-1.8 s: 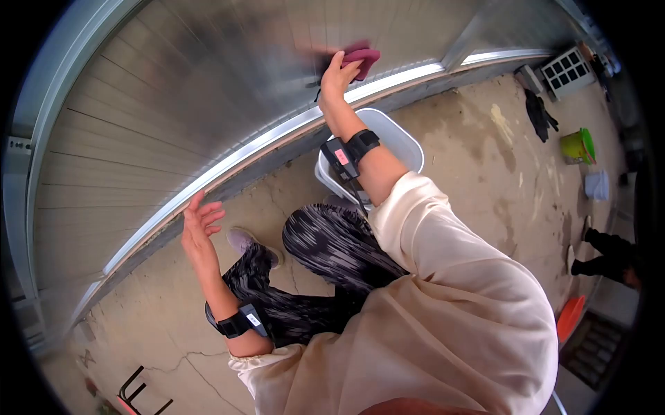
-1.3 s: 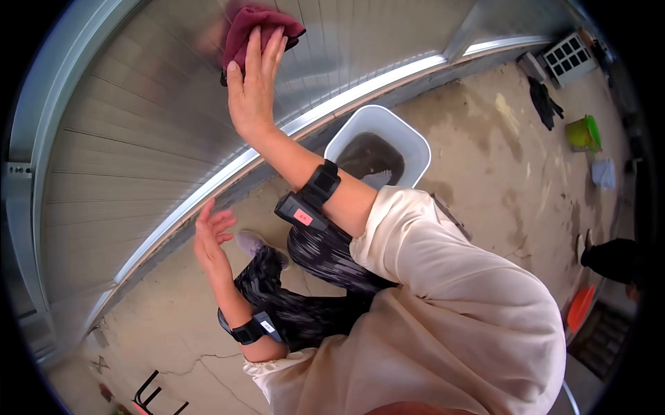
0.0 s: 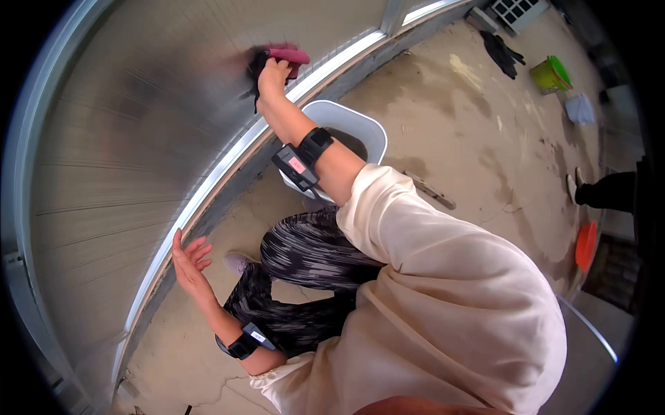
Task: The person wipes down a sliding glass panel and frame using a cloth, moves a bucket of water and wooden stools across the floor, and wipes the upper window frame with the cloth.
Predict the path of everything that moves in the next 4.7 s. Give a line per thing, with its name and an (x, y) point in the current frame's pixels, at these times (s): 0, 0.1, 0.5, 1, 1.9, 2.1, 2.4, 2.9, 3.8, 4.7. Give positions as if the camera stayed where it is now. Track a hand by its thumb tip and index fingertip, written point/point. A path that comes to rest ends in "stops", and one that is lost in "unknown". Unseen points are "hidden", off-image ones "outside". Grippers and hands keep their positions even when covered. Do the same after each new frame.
maroon cloth with black trim: (281, 62) (276, 9) (321, 44) hidden hidden hidden (355, 43) (265, 114) (148, 185) (57, 238)
left hand: (175, 249)/(179, 229) (178, 248)/(181, 229) (181, 249)/(183, 233) (191, 234)/(192, 220) unknown
right hand: (272, 58)/(286, 57) (261, 15)/outside (315, 42)/(328, 44) outside unknown

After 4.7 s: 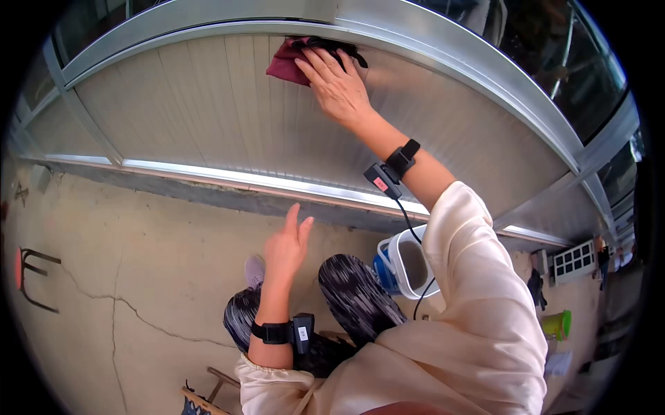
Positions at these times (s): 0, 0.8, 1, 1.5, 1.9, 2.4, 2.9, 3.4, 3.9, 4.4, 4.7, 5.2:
maroon cloth with black trim: (301, 60) (296, 163) (305, 178) (325, 182) (340, 186) (356, 189) (371, 193) (387, 172) (356, 185) (384, 195) (382, 197) (324, 200)
left hand: (309, 220)/(297, 206) (313, 222)/(300, 207) (315, 220)/(300, 204) (307, 228)/(295, 219) (314, 222)/(301, 212) (313, 230)/(302, 220) (322, 221)/(309, 214) (317, 224)/(305, 215) (319, 223)/(307, 215) (318, 226)/(305, 218) (318, 227)/(305, 216) (314, 223)/(298, 205)
right hand: (318, 83)/(304, 62) (311, 176)/(293, 165) (320, 187)/(303, 177) (363, 128)/(351, 108) (353, 198)/(339, 186) (412, 130)/(410, 108) (378, 207)/(370, 195) (393, 188)/(388, 174) (363, 201)/(359, 189) (389, 203)/(385, 194) (383, 206)/(382, 197) (339, 195)/(332, 191)

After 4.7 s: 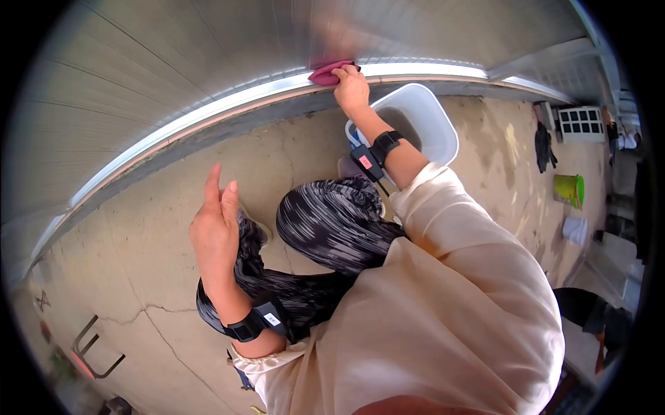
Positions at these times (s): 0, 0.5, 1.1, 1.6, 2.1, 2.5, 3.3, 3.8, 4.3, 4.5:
maroon cloth with black trim: (331, 73) (245, 118) (257, 93) (370, 69) (363, 74) (435, 69) (466, 74) (437, 75) (312, 77) (258, 106)
left hand: (231, 186)/(216, 170) (224, 181)/(198, 164) (228, 193)/(206, 173) (230, 200)/(210, 179) (236, 190)/(216, 168) (234, 196)/(215, 174) (255, 179)/(240, 155) (259, 187)/(243, 160) (246, 195)/(227, 169) (234, 187)/(211, 164)
right hand: (337, 83)/(331, 72) (260, 102)/(252, 100) (269, 74)/(264, 75) (383, 60)/(377, 60) (375, 59)/(376, 65) (449, 64)/(446, 63) (470, 66)/(469, 63) (435, 64)/(438, 65) (294, 89)/(303, 78) (270, 96)/(266, 81)

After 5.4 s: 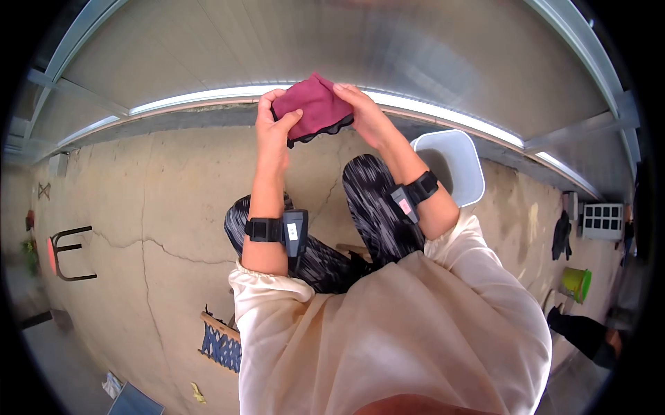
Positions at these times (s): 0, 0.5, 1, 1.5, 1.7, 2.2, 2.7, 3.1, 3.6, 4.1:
maroon cloth with black trim: (312, 108) (326, 85) (307, 115) (255, 125) (253, 126) (247, 128) (252, 122) (251, 124) stops
left hand: (302, 109)/(285, 92) (316, 93)/(314, 93) (303, 97)/(296, 91) (243, 106)/(246, 106) (238, 108)/(247, 110) (234, 110)/(239, 110) (239, 105)/(243, 104) (239, 108)/(242, 108) (241, 108)/(249, 111) (238, 109)/(246, 112)
right hand: (337, 88)/(327, 88) (332, 76)/(333, 71) (317, 102)/(314, 101) (496, 169)/(501, 166) (491, 205)/(492, 208) (474, 198)/(450, 199) (429, 201)/(426, 203) (442, 212)/(440, 211) (472, 189)/(483, 178) (404, 183)/(403, 178)

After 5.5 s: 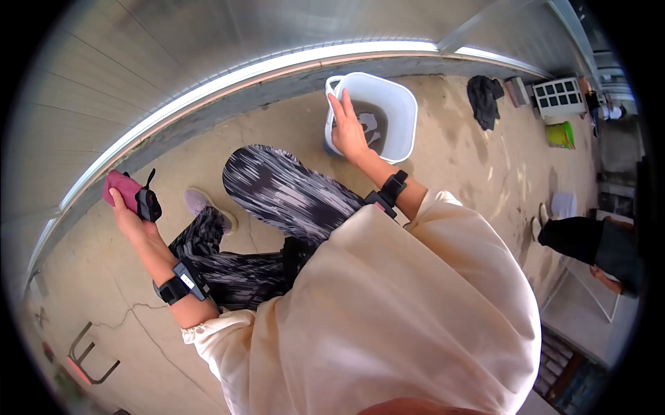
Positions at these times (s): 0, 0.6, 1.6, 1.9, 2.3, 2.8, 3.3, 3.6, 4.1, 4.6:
maroon cloth with black trim: (131, 194) (131, 189) (136, 196) (128, 204) (120, 205) (108, 220) (94, 255) (94, 255) (131, 136) hidden
white and blue plastic bucket: (372, 118) (376, 115) (372, 120) (365, 122) (301, 119) (140, 176) (110, 242) (121, 236) (127, 237) (127, 237)
left hand: (111, 188)/(119, 184) (110, 182)/(119, 176) (114, 194)/(125, 182) (106, 207)/(117, 193) (95, 212)/(112, 192) (95, 242)/(98, 211) (90, 281)/(85, 251) (88, 281)/(86, 251) (100, 177)/(122, 132) (137, 140)/(149, 119)
right hand: (336, 129)/(331, 97) (341, 111)/(341, 81) (389, 99)/(386, 106) (374, 98)/(377, 108) (299, 85)/(310, 88) (128, 181)/(133, 177) (97, 242)/(102, 240) (109, 209)/(111, 204) (137, 159)/(130, 123) unknown

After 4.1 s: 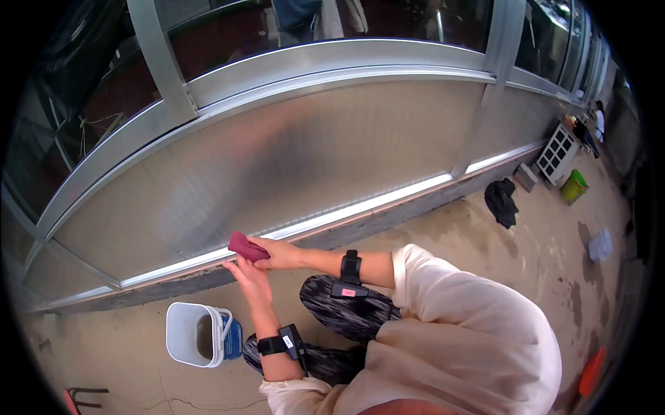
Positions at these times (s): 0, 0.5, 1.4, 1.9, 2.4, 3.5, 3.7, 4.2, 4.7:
maroon cloth with black trim: (247, 247) (292, 65) (382, 61) (473, 67) (403, 60) (430, 61) (460, 63) (436, 59) (225, 90)
left hand: (220, 266)/(238, 243) (256, 250)/(263, 239) (250, 261)/(253, 252) (247, 269)/(249, 264) (245, 266)/(246, 258) (237, 275)/(239, 268) (234, 281)/(235, 276) (238, 279)/(238, 272) (242, 275)/(242, 266)
right hand: (253, 265)/(245, 238) (312, 79)/(300, 59) (391, 63)/(390, 58) (481, 68)/(480, 63) (410, 60)/(413, 56) (432, 64)/(438, 61) (463, 65)/(468, 63) (438, 62)/(444, 59) (230, 96)/(238, 83)

